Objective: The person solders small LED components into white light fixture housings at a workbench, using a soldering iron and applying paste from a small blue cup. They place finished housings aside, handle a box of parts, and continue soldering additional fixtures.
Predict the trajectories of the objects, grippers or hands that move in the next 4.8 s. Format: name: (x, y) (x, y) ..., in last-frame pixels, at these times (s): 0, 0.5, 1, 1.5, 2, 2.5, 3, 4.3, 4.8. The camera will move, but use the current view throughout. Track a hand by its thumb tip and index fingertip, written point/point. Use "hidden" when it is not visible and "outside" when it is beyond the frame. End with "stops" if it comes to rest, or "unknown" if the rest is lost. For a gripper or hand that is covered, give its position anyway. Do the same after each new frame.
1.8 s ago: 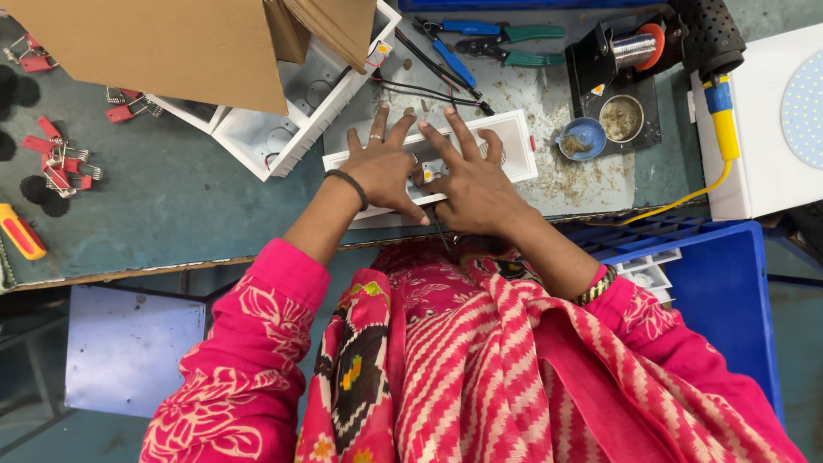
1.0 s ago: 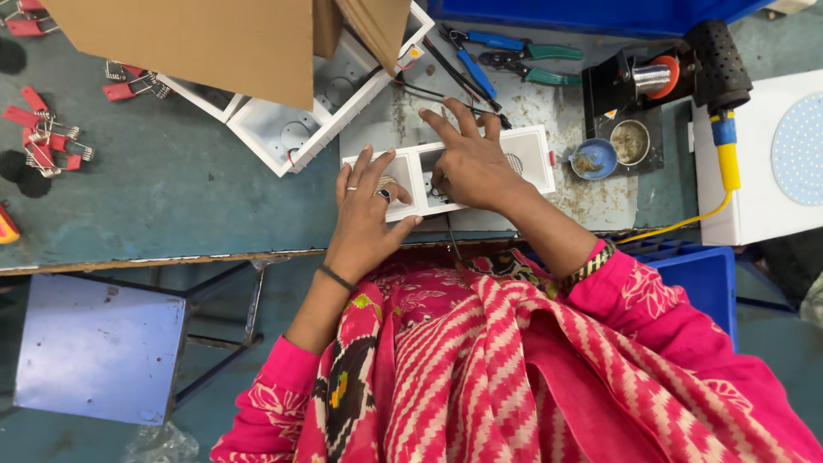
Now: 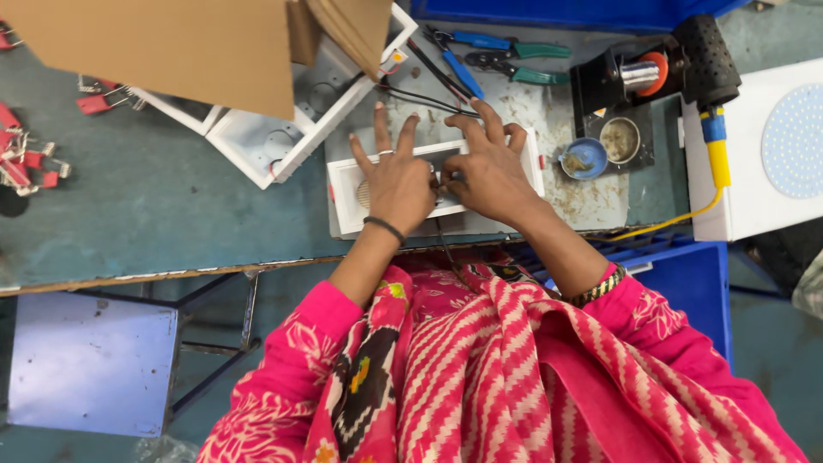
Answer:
white three-cell light housing: (435, 180) (422, 187) (414, 187) (411, 188) (409, 188) (413, 185) (425, 174) (419, 155) (422, 157)
small blue paste cup: (584, 159) (584, 159) (584, 159) (584, 159) (579, 163) (573, 171) (491, 154) (537, 151) hidden
left hand: (428, 188)/(424, 182) (422, 195)/(415, 194) (416, 203)/(409, 201) (405, 199)/(397, 199) (404, 199)/(396, 200) (411, 196)/(400, 195) (432, 188)/(432, 177) (409, 152)/(409, 153) (420, 155)/(416, 154)
right hand: (452, 189)/(451, 181) (475, 181)/(477, 173) (559, 198)/(612, 144) (534, 177)/(617, 131) (528, 183)/(623, 123) (540, 191)/(606, 130) (479, 182)/(492, 118) (536, 142)/(543, 126) unknown

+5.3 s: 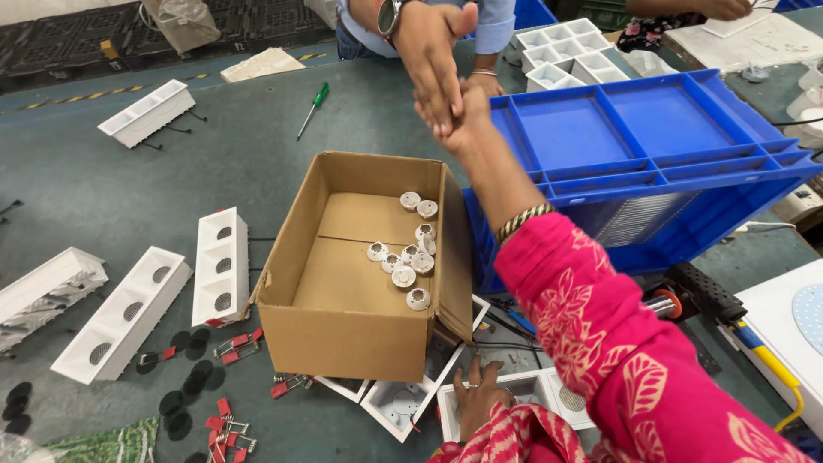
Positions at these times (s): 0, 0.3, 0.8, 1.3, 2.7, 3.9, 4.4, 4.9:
white three-cell light housing: (525, 406) (517, 402) (510, 390) (517, 405) (519, 410) (514, 417) (511, 411) (513, 409)
small white and yellow LED chips: (431, 109) (438, 132) (440, 150) (451, 200) (581, 337) hidden (590, 348) (590, 348)
left hand: (536, 412)/(527, 412) (535, 402)/(525, 403) (539, 390)/(529, 390) (524, 403)/(517, 400) (523, 414)/(516, 406) (515, 411)/(507, 410) (507, 407)/(500, 405) (506, 408)/(500, 405)
right hand: (447, 30)/(399, 26) (475, 80)/(416, 75) (465, 112)/(430, 112) (487, 163)/(436, 162) (630, 298)/(578, 290) (591, 347)/(573, 335) (619, 413)/(649, 362) (604, 409)/(646, 355)

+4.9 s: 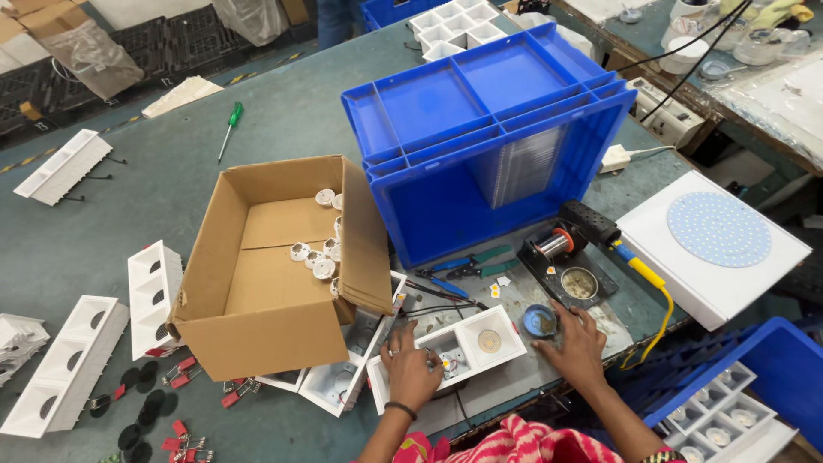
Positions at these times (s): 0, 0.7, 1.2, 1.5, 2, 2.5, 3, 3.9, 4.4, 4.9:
white three-cell light housing: (446, 358) (451, 375) (458, 373) stops
small blue paste cup: (539, 322) (522, 331) (479, 351) (470, 353) (463, 355) (459, 356) stops
left hand: (439, 358)/(435, 357) (446, 382)/(441, 382) (456, 379)/(448, 379) stops
right hand: (521, 338)/(547, 282) (513, 355)/(553, 287) (492, 378)/(470, 330) (488, 375)/(462, 336) (483, 373)/(454, 340) stops

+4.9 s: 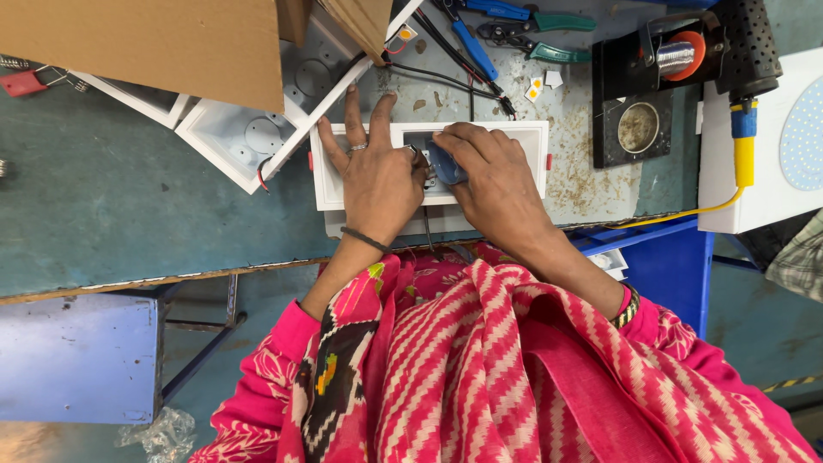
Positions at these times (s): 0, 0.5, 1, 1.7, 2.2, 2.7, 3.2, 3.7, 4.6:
white three-cell light housing: (430, 165) (422, 165) (406, 162) (397, 159) (400, 160) (397, 158) (408, 161) (417, 156) (407, 159)
small blue paste cup: (446, 162) (548, 158) (610, 164) (603, 175) (584, 174) (580, 179) (594, 179) stops
left hand: (423, 172)/(413, 168) (407, 172)/(400, 170) (390, 174)/(380, 174) (380, 168)/(372, 163) (383, 170)/(376, 165) (381, 169)/(377, 163) (394, 168)/(393, 163) (408, 163)/(415, 133) (396, 167)/(407, 141)
right hand: (460, 185)/(438, 138) (529, 189)/(563, 131) (582, 188)/(633, 153) (578, 197)/(625, 163) (561, 194)/(607, 162) (539, 198)/(608, 161) (554, 198)/(626, 156) (431, 243)/(425, 168) (421, 239)/(427, 161)

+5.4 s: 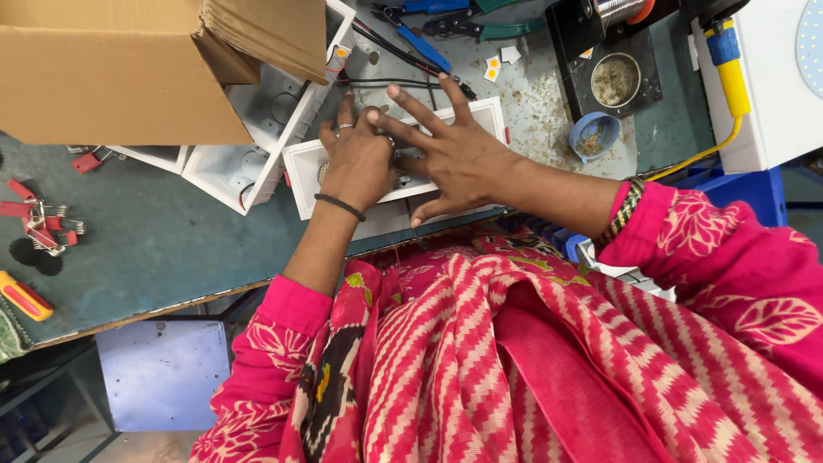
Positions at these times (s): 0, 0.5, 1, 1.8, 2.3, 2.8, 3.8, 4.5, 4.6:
white three-cell light housing: (396, 158) (388, 163) (382, 164) (379, 164) (379, 163) (371, 157) (362, 165) stops
yellow and blue soldering iron: (728, 67) (728, 67) (728, 67) (728, 67) (728, 67) hidden hidden (765, 158) (729, 182)
left hand: (387, 172)/(386, 148) (384, 170)/(385, 135) (378, 174)/(376, 149) (375, 175)/(374, 153) (368, 175)/(370, 165) (359, 170)/(352, 161) stops
right hand: (415, 226)/(392, 160) (407, 231)/(388, 162) (412, 233)/(394, 169) (411, 230)/(394, 164) (428, 220)/(423, 181) (505, 220)/(514, 186) unknown

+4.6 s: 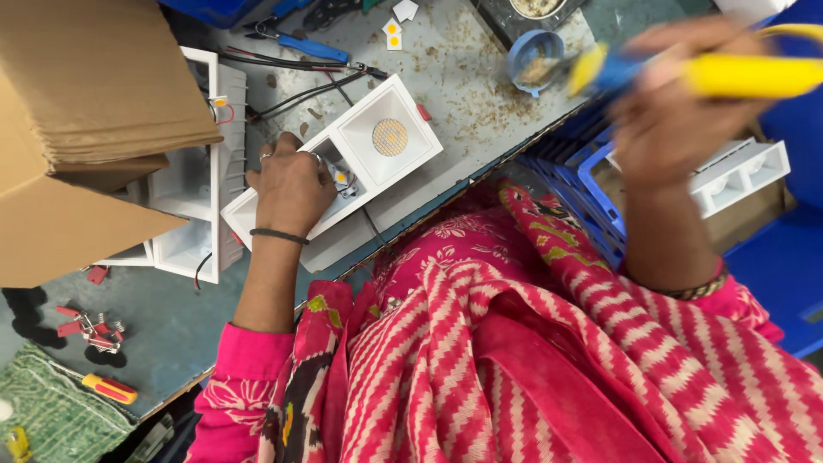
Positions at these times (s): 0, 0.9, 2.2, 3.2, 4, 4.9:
white three-cell light housing: (332, 172) (332, 173) (332, 171) (333, 173) (343, 160) (372, 142)
yellow and blue soldering iron: (669, 73) (356, 152) (356, 141) (355, 106) (515, 95) (348, 155)
left hand: (321, 181)/(316, 180) (326, 184)/(320, 181) (326, 183)/(322, 181) (325, 181)/(320, 180) (330, 179)/(308, 157) (365, 161)/(314, 108)
right hand: (669, 63)/(663, 65) (368, 188)/(367, 176) (366, 185)/(365, 173) (377, 177)/(377, 166) (546, 79)/(547, 72) (433, 133)/(434, 123)

